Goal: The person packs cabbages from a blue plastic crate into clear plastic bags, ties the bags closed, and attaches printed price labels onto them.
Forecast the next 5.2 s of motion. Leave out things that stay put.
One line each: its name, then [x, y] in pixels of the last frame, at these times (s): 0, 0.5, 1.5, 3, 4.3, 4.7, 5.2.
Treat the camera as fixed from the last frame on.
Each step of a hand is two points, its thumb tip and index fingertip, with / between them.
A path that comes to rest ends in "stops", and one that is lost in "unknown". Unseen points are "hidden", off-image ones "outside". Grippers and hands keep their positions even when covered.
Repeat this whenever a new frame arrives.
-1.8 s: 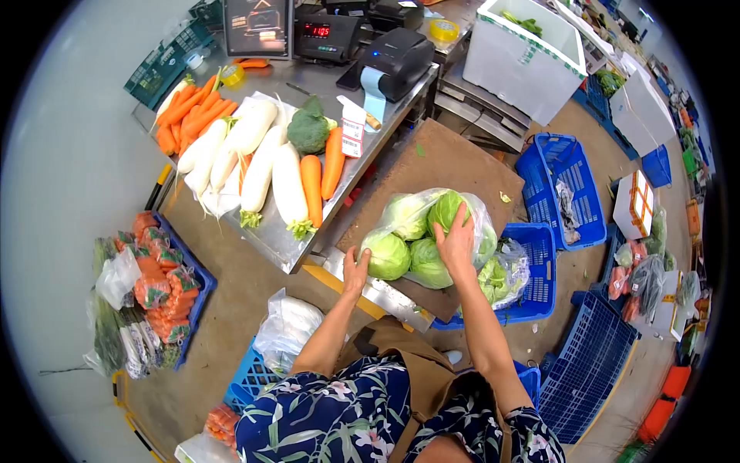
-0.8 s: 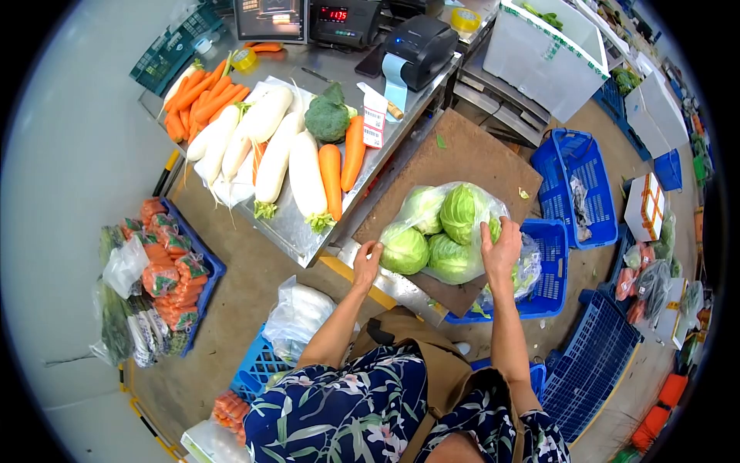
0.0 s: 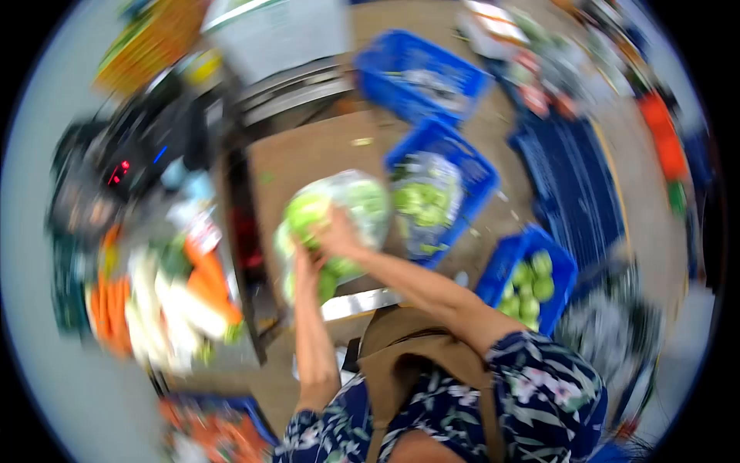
green cabbage: [310, 218] [476, 217] [559, 262] hidden hidden hidden hidden
pale green cabbage: hidden [579, 303] [579, 303] [513, 233] [318, 221] stops
green cabbage: hidden hidden hidden [533, 288] [493, 271] hidden hidden
left hand: [293, 236]/[309, 233] [464, 251]/[447, 229] [553, 255]/[540, 257] [498, 232]/[473, 228] [375, 234]/[360, 204] [647, 340]/[679, 280] [662, 306]/[672, 262]
right hand: [311, 227]/[334, 203] [485, 215]/[445, 207] [559, 265]/[562, 266] [547, 291]/[537, 291] [512, 271]/[495, 268] [531, 269]/[518, 268] [529, 282]/[524, 286]

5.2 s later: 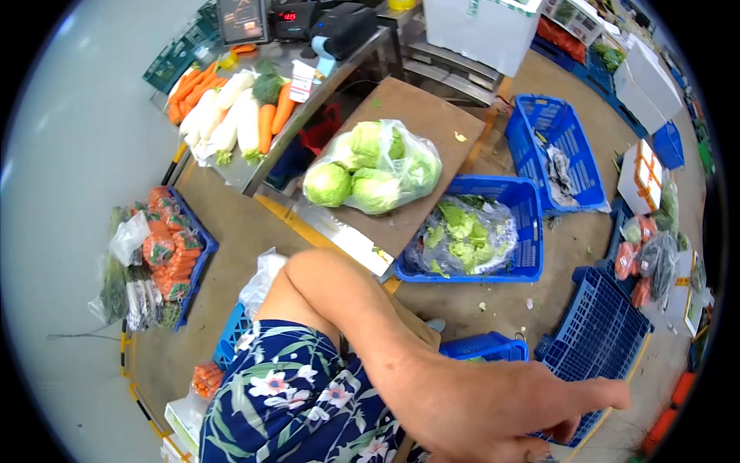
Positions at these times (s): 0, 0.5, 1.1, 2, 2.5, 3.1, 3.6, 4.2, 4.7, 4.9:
clear plastic bag of cabbages: [373, 168] [372, 171] [367, 167] [390, 143] [389, 154] [372, 158] [377, 159] [381, 161] stops
left hand: [538, 450]/[606, 401] [308, 181]/[303, 178] [304, 177]/[303, 177] [328, 108]/[329, 112] [332, 117]/[342, 119] [357, 112]/[369, 107] [363, 155]/[362, 156] [362, 141]/[361, 138] [365, 122]/[361, 115] [369, 119]/[368, 112]
right hand: [471, 368]/[465, 368] [393, 185]/[405, 184] [371, 154]/[370, 168] [402, 115]/[399, 123] [406, 111]/[406, 120] [385, 114]/[381, 121] [381, 131]/[375, 125] [363, 141]/[359, 145] [365, 141]/[367, 151] [365, 153]/[369, 156]

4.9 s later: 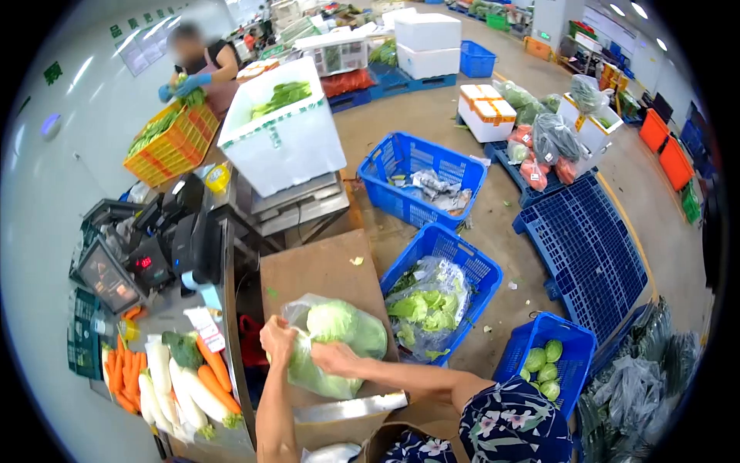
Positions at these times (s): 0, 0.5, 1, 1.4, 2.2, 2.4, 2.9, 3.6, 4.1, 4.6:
clear plastic bag of cabbages: [332, 343] [328, 346] [327, 355] stops
left hand: [290, 329]/[284, 323] [294, 335]/[290, 324] [311, 355]/[312, 361] [309, 366]/[318, 359] [315, 361]/[313, 354] [317, 364]/[312, 361] [308, 364]/[303, 362] [303, 356]/[306, 353] [304, 358]/[306, 355] [302, 348]/[304, 347]
right hand: [316, 359]/[321, 358] [324, 373]/[325, 372] [327, 377]/[319, 372] [326, 359]/[317, 353] [329, 374]/[318, 355] [329, 373]/[320, 359] [320, 364]/[318, 361] [321, 366]/[319, 364] [314, 368]/[321, 366] [323, 374]/[321, 373]

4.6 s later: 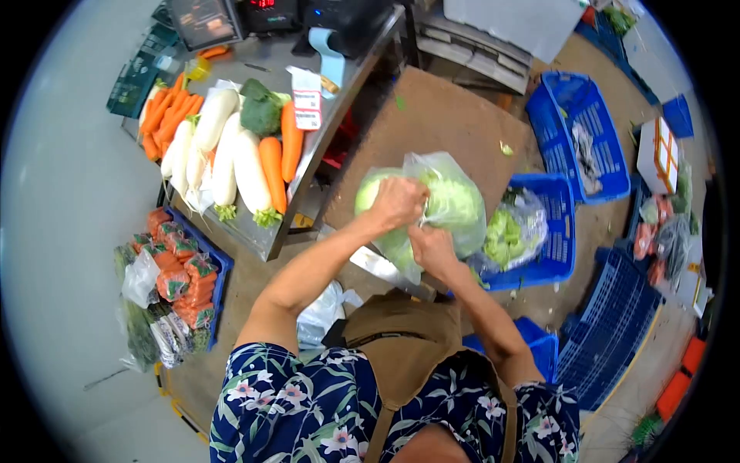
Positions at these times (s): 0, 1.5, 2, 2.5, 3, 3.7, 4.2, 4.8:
clear plastic bag of cabbages: [422, 212] [424, 217] [424, 217] [424, 217] [424, 217] [429, 213] [477, 245] [641, 296]
strip of printed labels: [306, 98] [398, 176] [440, 210] [386, 200] [401, 269] [354, 258] [395, 283] [616, 274]
red-bordered price label: hidden [398, 217] [440, 247] [526, 224] [491, 202] [480, 203] [522, 234] [660, 316]
left hand: [421, 197]/[423, 198] [377, 190]/[388, 190] [438, 203]/[444, 206] [392, 204]/[402, 193] [404, 271]/[412, 260] [350, 267]/[359, 257] [408, 286]/[415, 269] [634, 277]/[633, 272]
right hand: [416, 239]/[416, 237] [410, 203]/[415, 169] [464, 246]/[466, 237] [539, 221]/[540, 216] [497, 197]/[508, 177] [407, 233]/[392, 201] [471, 292]/[460, 265] [649, 306]/[648, 305]

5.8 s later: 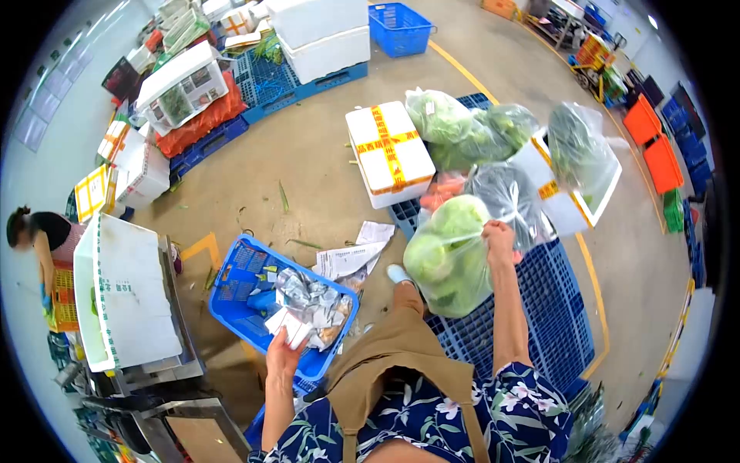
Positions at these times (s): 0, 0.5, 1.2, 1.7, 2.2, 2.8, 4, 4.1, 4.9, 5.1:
clear plastic bag of cabbages: [451, 255] [467, 150] hidden hidden hidden hidden hidden hidden hidden hidden
strip of printed labels: [289, 328] [324, 327] [340, 398] outside outside outside outside outside hidden hidden
left hand: [282, 328]/[287, 320] [316, 315]/[321, 311] [335, 423]/[336, 414] outside outside outside outside outside outside outside
right hand: [485, 231]/[485, 225] [483, 150]/[485, 148] [335, 407]/[315, 401] outside outside outside outside outside outside outside

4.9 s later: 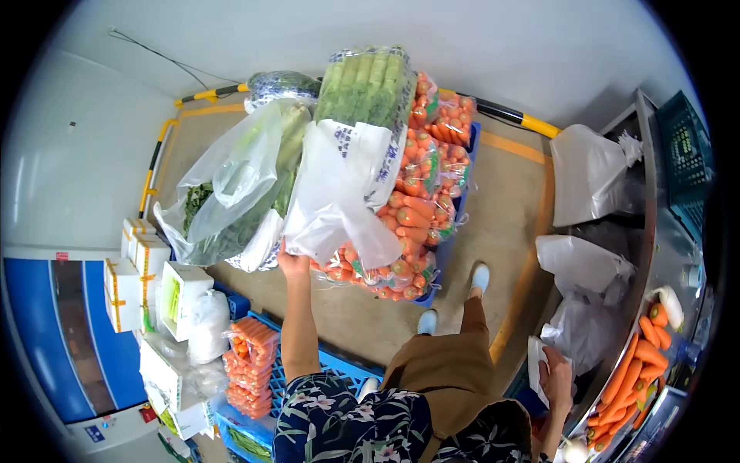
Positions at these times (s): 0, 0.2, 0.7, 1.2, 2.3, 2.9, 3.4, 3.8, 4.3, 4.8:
crumpled translucent plastic bag: [330, 214] [315, 210] [348, 183] [359, 161] hidden hidden hidden hidden hidden hidden
empty clear plastic bag: hidden hidden hidden hidden [545, 301] [570, 371] [500, 459] outside outside outside
left hand: [284, 237]/[292, 225] [281, 247]/[287, 235] [423, 195]/[423, 166] [344, 142]/[334, 130] [558, 191]/[552, 188] [579, 367]/[580, 371] outside/[476, 460] outside outside outside
right hand: [545, 363]/[548, 350] [546, 304]/[542, 291] [538, 227]/[534, 218] [549, 253]/[547, 244] [533, 317]/[530, 322] [545, 375]/[536, 383] outside [376, 443]/[378, 441] outside outside

